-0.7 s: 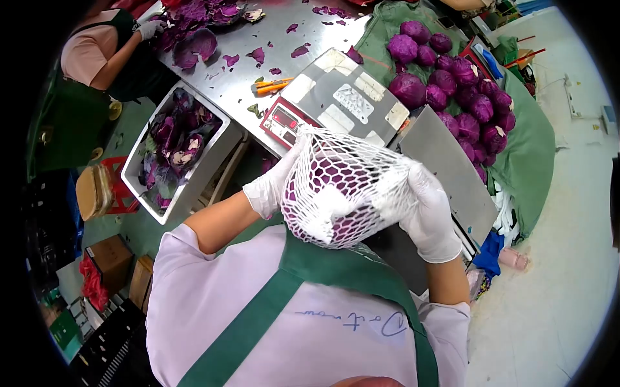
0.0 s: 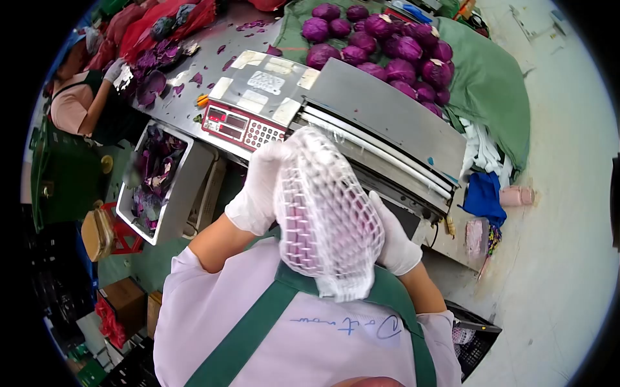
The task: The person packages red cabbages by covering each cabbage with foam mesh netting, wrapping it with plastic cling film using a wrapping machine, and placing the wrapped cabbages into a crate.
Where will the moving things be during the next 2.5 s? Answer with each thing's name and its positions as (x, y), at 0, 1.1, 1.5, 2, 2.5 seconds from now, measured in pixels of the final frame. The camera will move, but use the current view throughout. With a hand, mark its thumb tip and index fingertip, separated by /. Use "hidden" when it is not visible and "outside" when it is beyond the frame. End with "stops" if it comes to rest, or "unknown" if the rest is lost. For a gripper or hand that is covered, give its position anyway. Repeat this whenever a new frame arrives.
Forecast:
red cabbage in white foam net: (329, 221) (405, 123) (409, 120) (409, 120) (414, 112)
clear plastic cling film: hidden hidden hidden (394, 161) (415, 129)
left hand: (292, 144)/(319, 140) (399, 76)/(399, 77) (360, 99)/(372, 86) (345, 132)/(349, 135) (398, 97)/(407, 75)
right hand: (369, 194)/(339, 192) (443, 119)/(429, 112) (453, 153)/(454, 139) (434, 187)/(435, 187) (435, 134)/(441, 101)

